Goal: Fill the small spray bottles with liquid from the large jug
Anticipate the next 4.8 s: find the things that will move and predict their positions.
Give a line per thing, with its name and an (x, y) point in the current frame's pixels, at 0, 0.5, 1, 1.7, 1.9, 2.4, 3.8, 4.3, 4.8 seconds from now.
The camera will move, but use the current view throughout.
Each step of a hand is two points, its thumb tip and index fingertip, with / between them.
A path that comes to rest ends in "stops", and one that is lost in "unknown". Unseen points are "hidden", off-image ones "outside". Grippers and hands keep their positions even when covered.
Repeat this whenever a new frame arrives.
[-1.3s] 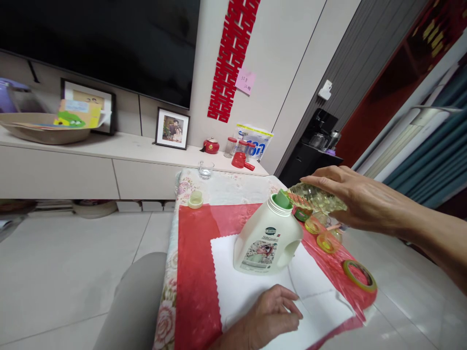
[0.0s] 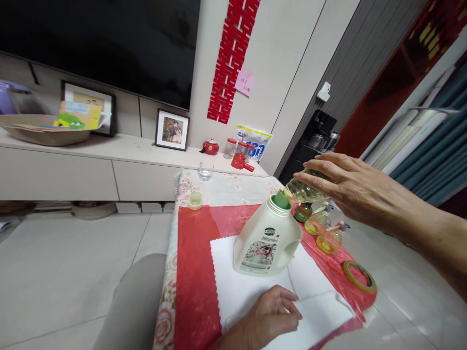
ribbed yellow spray bottle: (309, 188) (309, 188) (338, 217) (286, 298) (289, 306) (287, 304) (291, 305) (291, 305) (283, 301)
grey spray head with pale green trigger: hidden hidden hidden hidden hidden hidden (320, 270) (316, 274) (307, 280)
left hand: (296, 328)/(296, 304) (298, 326)/(296, 302) (300, 319)/(293, 296) (304, 326)/(289, 281) (306, 338)/(289, 289) (301, 332)/(288, 285) (309, 340)/(295, 282) (308, 342)/(295, 283) (288, 330)/(284, 280)
right hand: (329, 186)/(294, 177) (328, 187)/(295, 177) (327, 236)/(339, 192) (305, 306)/(296, 278) (305, 258)/(303, 256) (287, 249)/(288, 248) (308, 277)/(309, 261) (301, 285)/(302, 262) (297, 286)/(295, 271)

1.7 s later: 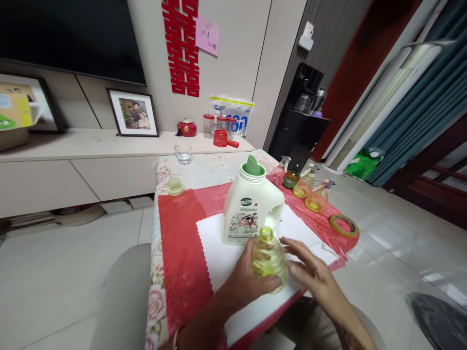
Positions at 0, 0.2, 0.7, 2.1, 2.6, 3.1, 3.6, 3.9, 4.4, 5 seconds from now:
ribbed yellow spray bottle: (269, 260) (272, 266) (270, 265) (272, 266) (273, 265) (268, 262) (263, 271) (263, 267) stops
grey spray head with pale green trigger: hidden hidden hidden (298, 229) (297, 234) (288, 241) (281, 249) (277, 245) (273, 236) (273, 235)
left hand: (282, 282)/(272, 244) (285, 291)/(273, 251) (281, 287)/(272, 247) (287, 293)/(277, 244) (288, 294)/(278, 245) (274, 285)/(269, 244) (272, 270)/(272, 241) (273, 268)/(271, 237) (269, 266)/(267, 237) (267, 269)/(265, 237)
right hand: (287, 263)/(280, 240) (290, 220)/(289, 219) (275, 215)/(277, 214) (286, 238)/(289, 223) (282, 246)/(284, 225) (278, 247)/(278, 234) (269, 256)/(270, 241) (269, 253)/(267, 241) (266, 254)/(269, 239) (269, 252)/(267, 237)

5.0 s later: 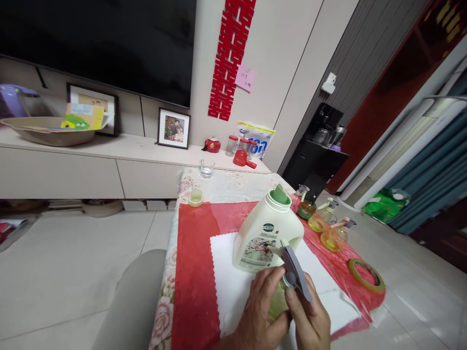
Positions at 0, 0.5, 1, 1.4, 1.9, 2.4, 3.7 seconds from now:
ribbed yellow spray bottle: (278, 300) (279, 303) (280, 304) (278, 298) (279, 302) (279, 303) (275, 317)
grey spray head with pale green trigger: (293, 268) (298, 275) (301, 276) (299, 273) (299, 281) (295, 285) (290, 286)
left hand: (281, 307)/(284, 269) (283, 312)/(289, 270) (286, 307)/(288, 268) (279, 305)/(278, 271) (277, 311)/(278, 268) (283, 314)/(284, 266) (281, 343)/(284, 286)
right hand: (288, 287)/(286, 270) (290, 297)/(291, 274) (286, 294)/(285, 277) (289, 291)/(285, 282) (286, 294)/(285, 272) (288, 297)/(285, 270) (285, 306)/(286, 284)

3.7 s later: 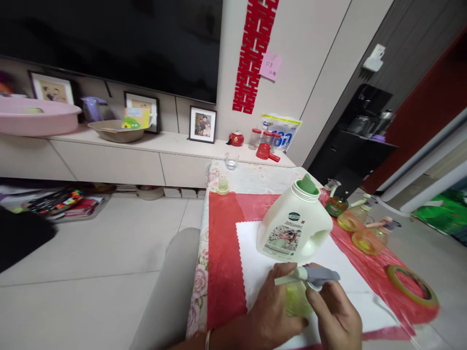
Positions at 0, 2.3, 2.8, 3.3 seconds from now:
ribbed yellow spray bottle: (297, 299) (242, 194) stops
grey spray head with pale green trigger: (314, 276) (246, 175) stops
left hand: (303, 323)/(308, 274) (300, 291)/(319, 289) (303, 308)/(323, 309) (303, 309)/(324, 301)
right hand: (309, 291)/(310, 272) (376, 257)/(387, 257) (372, 232)/(378, 232) unknown

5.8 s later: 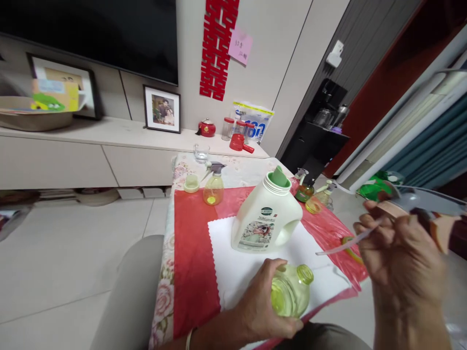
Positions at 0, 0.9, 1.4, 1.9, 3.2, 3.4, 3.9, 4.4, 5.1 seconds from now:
smooth round yellow spray bottle: (289, 291) (289, 286) (288, 281) (323, 257) (307, 182) (306, 181) (303, 176) (302, 173) (303, 166)
grey spray head with peach trigger: (420, 209) (303, 233) (292, 236) stops
left hand: (298, 336)/(286, 264) (300, 332)/(282, 259) (304, 329)/(280, 251) (304, 318)/(287, 262) (290, 321)/(294, 283) (291, 322)/(293, 283) (295, 325)/(293, 283) unknown
right hand: (384, 212)/(381, 217) (298, 234)/(303, 233) unknown

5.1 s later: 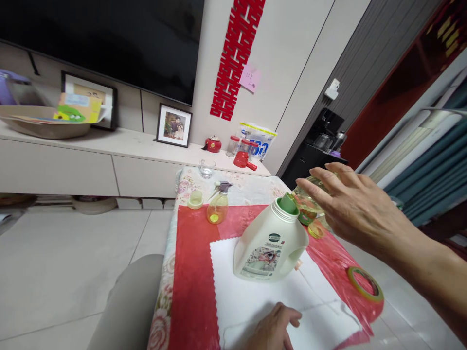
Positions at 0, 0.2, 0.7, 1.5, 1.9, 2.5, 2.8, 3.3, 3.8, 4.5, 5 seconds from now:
smooth round yellow spray bottle: (312, 194) (313, 192) (313, 190) (347, 249) (296, 318) (291, 315) (291, 316) (292, 319) stops
grey spray head with peach trigger: (298, 264) (298, 264) (298, 264) (298, 264) (298, 264) (299, 265) (327, 256) (447, 282) (331, 287) (328, 288) (330, 296)
left hand: outside/(303, 322) outside/(302, 322) outside/(302, 322) outside/(293, 306) outside/(294, 286) outside/(285, 287) outside/(285, 287) outside/(287, 287) stops
right hand: (325, 198)/(301, 184) (325, 195)/(300, 182) (324, 193)/(299, 181) (336, 258)/(340, 220) (313, 332)/(300, 287) (293, 257)/(295, 253) (321, 256)/(324, 262) (404, 272)/(414, 279) (323, 293)/(320, 277) (323, 297)/(318, 281) (316, 302)/(313, 285)

